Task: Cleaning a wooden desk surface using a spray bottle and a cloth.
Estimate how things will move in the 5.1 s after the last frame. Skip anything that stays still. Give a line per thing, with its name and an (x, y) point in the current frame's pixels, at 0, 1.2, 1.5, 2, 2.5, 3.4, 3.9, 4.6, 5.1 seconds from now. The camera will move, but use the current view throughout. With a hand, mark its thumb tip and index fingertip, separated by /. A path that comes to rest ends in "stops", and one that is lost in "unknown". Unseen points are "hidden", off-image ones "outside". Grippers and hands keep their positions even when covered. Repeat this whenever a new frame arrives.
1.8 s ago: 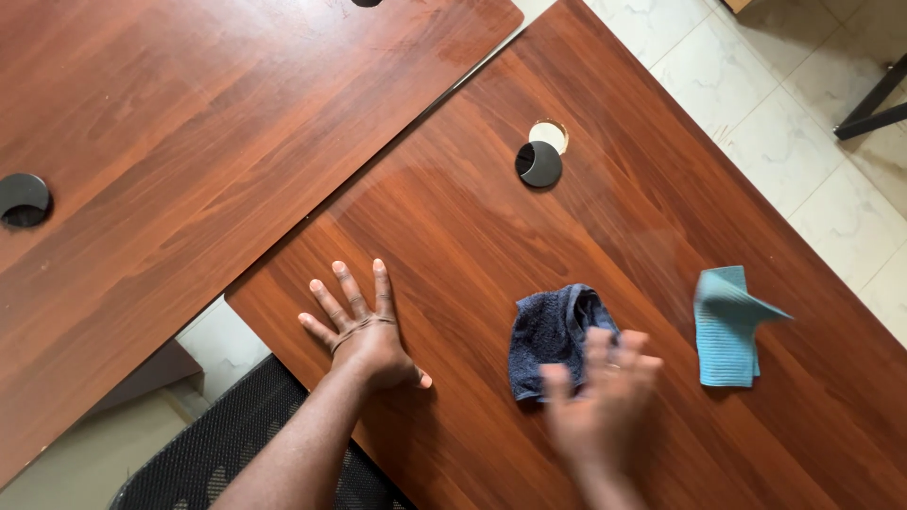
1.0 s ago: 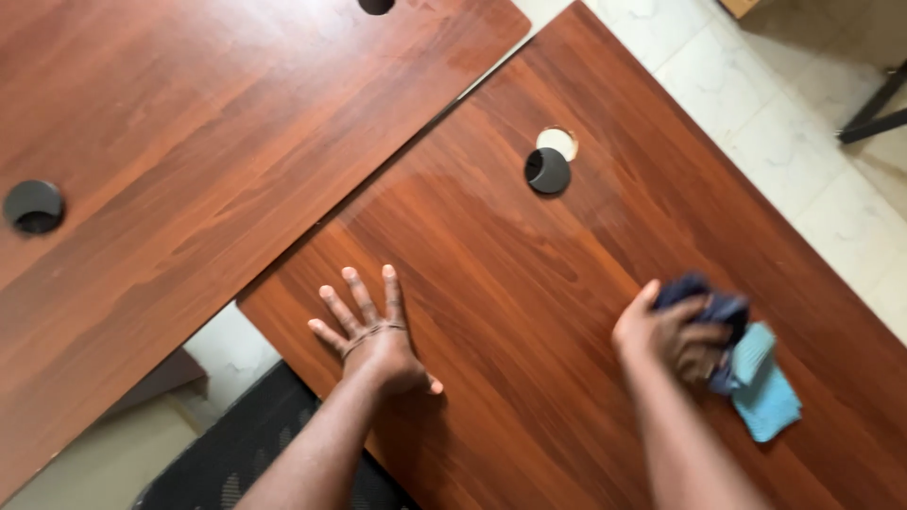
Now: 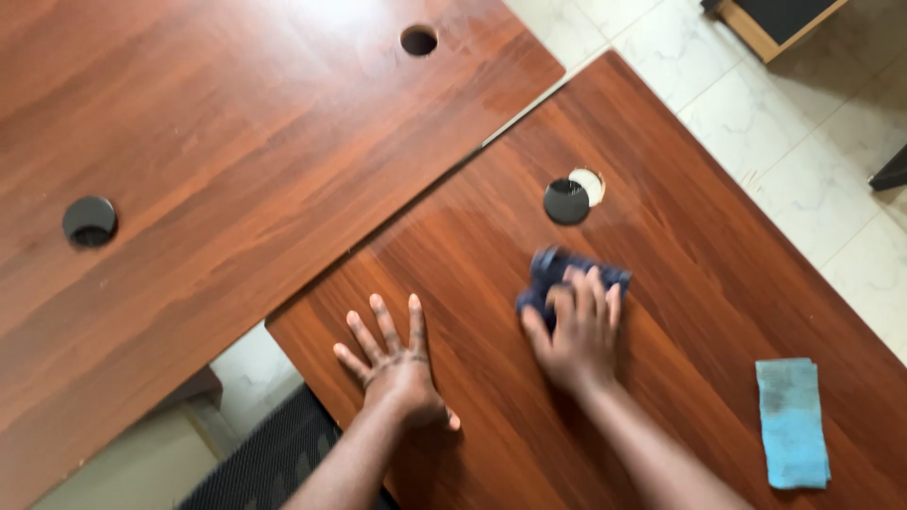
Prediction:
dark navy cloth: (570, 288) (624, 308) stops
round black cable grommet cover: (565, 201) (570, 201) (574, 200) (581, 194) (588, 188) stops
left hand: (458, 433)/(411, 298) (575, 237)/(560, 176) (576, 231)/(561, 198) (583, 221)/(565, 194) (591, 218)/(572, 189) (577, 213)/(584, 182) (578, 211)/(570, 170) (601, 212)/(585, 173) (600, 209)/(580, 174)
right hand: (529, 315)/(550, 305) (579, 328)/(609, 315) (581, 325)/(610, 315) (583, 325)/(612, 315) stops

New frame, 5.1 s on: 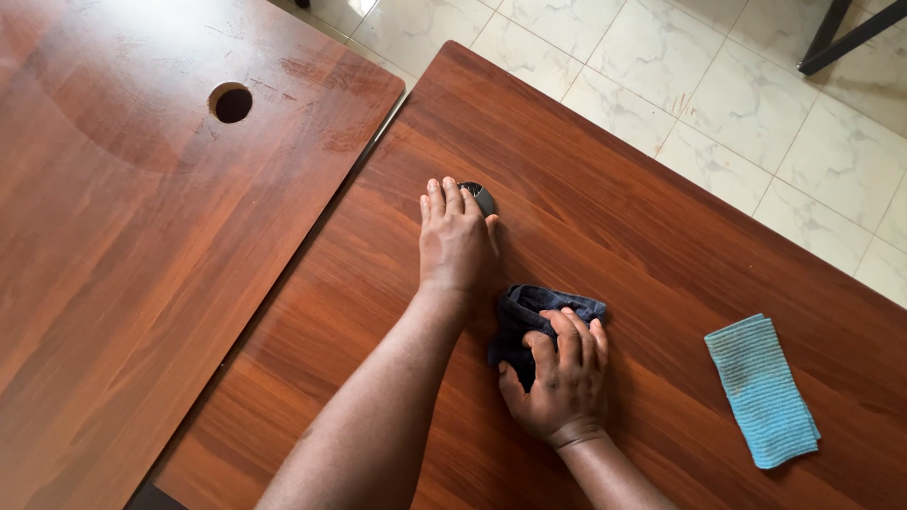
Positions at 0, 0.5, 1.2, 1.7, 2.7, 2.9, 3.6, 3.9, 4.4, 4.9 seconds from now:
left hand: (494, 220)/(462, 188) (492, 218)/(473, 209) (493, 205)/(467, 206) (485, 214)/(472, 161) (501, 230)/(448, 198) (506, 224)/(444, 194) (484, 216)/(455, 170) (487, 244)/(468, 184) (488, 213)/(445, 172) (489, 222)/(451, 192)

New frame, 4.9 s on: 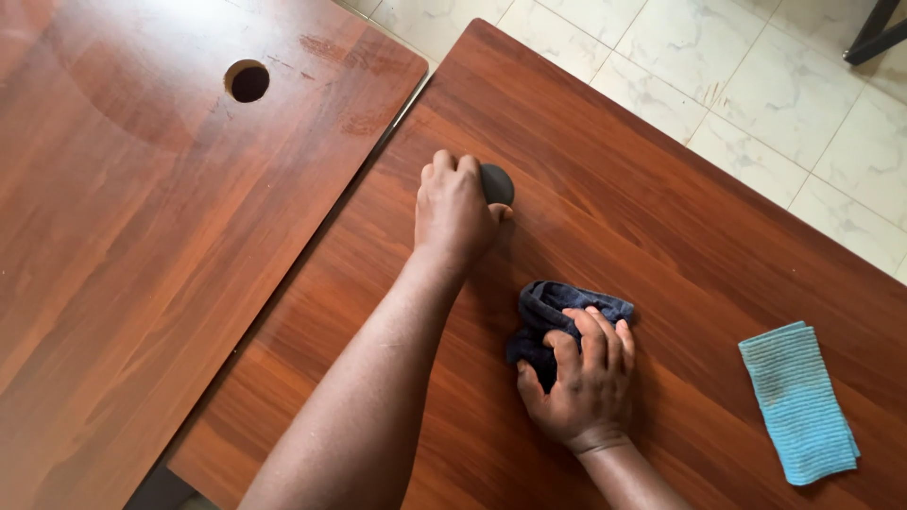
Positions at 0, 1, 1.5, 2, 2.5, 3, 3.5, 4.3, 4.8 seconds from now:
dark navy cloth: (564, 322) (568, 326) (575, 238) (590, 225) (596, 232) (597, 232) (485, 206) (434, 157) (437, 142)
round black cable grommet cover: (490, 187) (480, 188) (480, 188) (480, 188) (492, 187) (364, 325) (364, 329) (357, 328) (353, 327)
left hand: (511, 214)/(472, 182) (456, 277)/(359, 216) (434, 388)/(359, 256) (436, 384)/(353, 251) (519, 212)/(525, 151) (381, 338)/(359, 295) (379, 338)/(357, 293) (380, 337)/(355, 292) (385, 337)/(330, 290)
right hand: (523, 360)/(550, 342) (528, 366)/(551, 346) (529, 269)/(539, 225) (538, 242)/(558, 207) (544, 255)/(571, 216) (540, 254)/(572, 209) (453, 253)/(443, 215) (407, 193)/(408, 130) (404, 180)/(390, 129)

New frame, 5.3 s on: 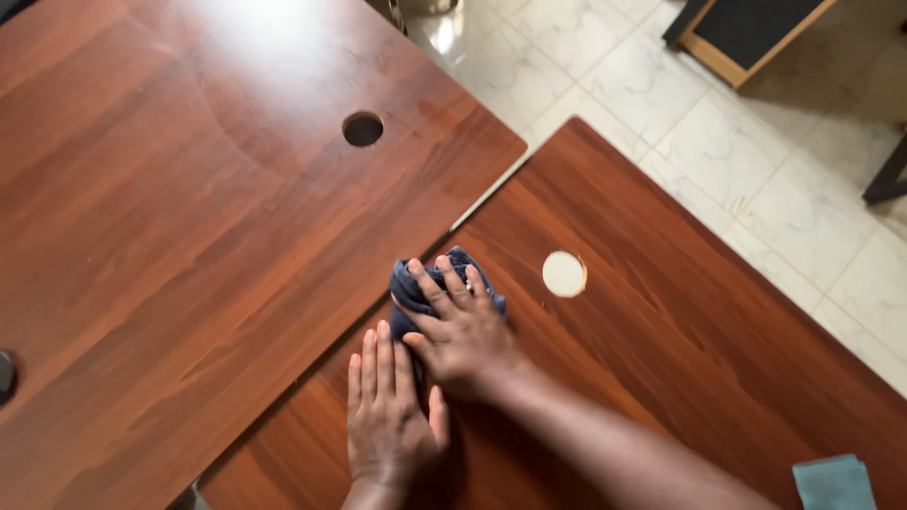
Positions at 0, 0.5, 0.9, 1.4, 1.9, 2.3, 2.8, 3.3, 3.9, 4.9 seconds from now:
dark navy cloth: (442, 292) (605, 144) (456, 282) (474, 352) (552, 309) (290, 476) (371, 384) (398, 325) (564, 446) (571, 446)
round black cable grommet cover: (409, 374) (408, 373) (382, 389) (350, 408) (275, 423) hidden hidden hidden (388, 393) (573, 328)
left hand: (437, 391)/(399, 337) (440, 392)/(398, 337) (437, 401)/(400, 342) (376, 417)/(346, 385) (305, 413)/(278, 405) (206, 412)/(181, 405) (173, 420)/(158, 421) (252, 437)/(234, 430) (420, 393)/(402, 374) (524, 483)/(493, 440)
right hand: (406, 338)/(394, 302) (572, 150)/(583, 122) (410, 315)/(411, 274) (430, 379)/(465, 324) (493, 310)/(521, 276) outside (315, 397)/(359, 364) (379, 378)/(374, 351) (513, 474)/(526, 428) (525, 471)/(522, 430)

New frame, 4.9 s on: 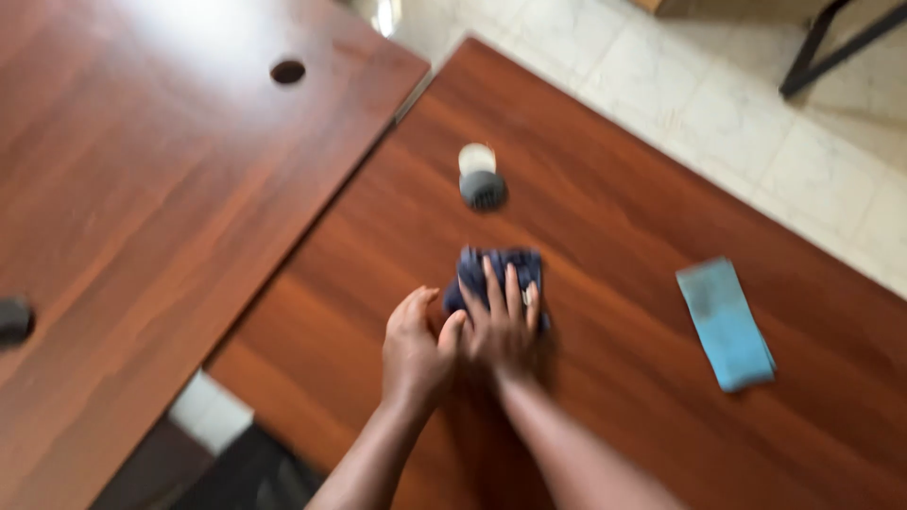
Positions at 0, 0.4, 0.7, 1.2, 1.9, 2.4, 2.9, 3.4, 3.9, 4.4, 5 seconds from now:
dark navy cloth: (497, 286) (461, 423) outside outside outside outside outside outside outside outside outside
left hand: (461, 316)/(434, 291) (415, 459)/(368, 430) outside/(432, 450) outside/(437, 508) outside outside outside outside outside outside outside
right hand: (464, 311)/(459, 283) (458, 409)/(454, 373) outside/(470, 461) outside outside outside outside outside outside outside outside

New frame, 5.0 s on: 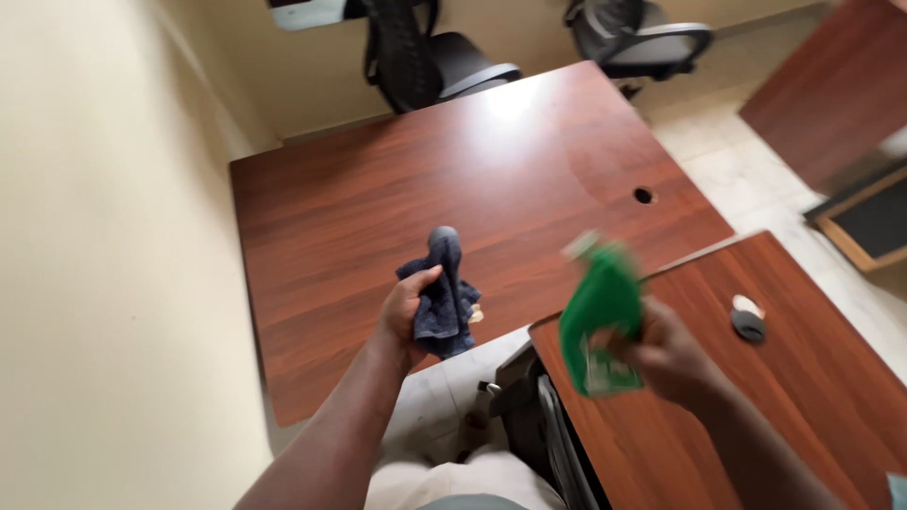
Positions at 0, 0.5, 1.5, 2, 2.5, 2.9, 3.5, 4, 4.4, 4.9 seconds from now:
dark navy cloth: (441, 297) (466, 281) (472, 264) (473, 263) (459, 252) (456, 246) (457, 247) (455, 268) (457, 278) (447, 272)
green cleaner bottle: (601, 320) (570, 306) (562, 276) (570, 261) (614, 243) (629, 230) (557, 280) (553, 273) (550, 247) (552, 259)
left hand: (450, 270)/(453, 279) (478, 263)/(482, 270) (479, 237)/(480, 246) (473, 231)/(486, 246) (457, 216)/(476, 232) (452, 213)/(463, 224) (457, 216)/(465, 225) (460, 242)/(467, 252) (465, 253)/(466, 257) (453, 249)/(451, 244)
right hand: (592, 342)/(592, 333) (583, 334)/(596, 311) (587, 303)/(605, 288) (583, 288)/(599, 275) (591, 287)/(611, 264) (626, 237)/(621, 234) (569, 307)/(584, 290) (568, 303)/(583, 287) (565, 277)/(582, 261) (565, 288)/(574, 274)

